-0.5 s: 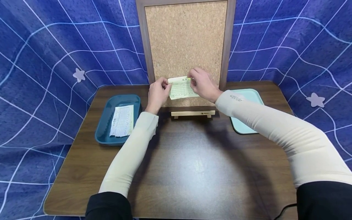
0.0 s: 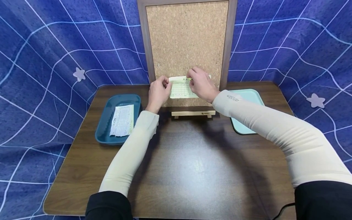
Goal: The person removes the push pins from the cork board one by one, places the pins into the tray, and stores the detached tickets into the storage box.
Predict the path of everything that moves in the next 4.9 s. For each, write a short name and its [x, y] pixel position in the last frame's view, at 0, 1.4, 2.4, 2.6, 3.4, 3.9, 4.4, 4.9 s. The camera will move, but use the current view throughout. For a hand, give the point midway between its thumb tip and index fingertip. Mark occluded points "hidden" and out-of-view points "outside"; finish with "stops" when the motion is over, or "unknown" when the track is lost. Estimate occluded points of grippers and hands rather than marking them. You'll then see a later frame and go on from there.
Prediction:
pale green paper ticket: [188, 87] [187, 87] [171, 88] [163, 89] [136, 95] [121, 103] [112, 113] hidden
small push pin: [189, 78] hidden hidden hidden [232, 93] [238, 99] [239, 107] hidden
left hand: [166, 83] [165, 82] [145, 84] [138, 85] [109, 94] [95, 105] [89, 114] unknown
right hand: [186, 80] [188, 82] [210, 84] [214, 84] [227, 92] [232, 99] [232, 107] unknown

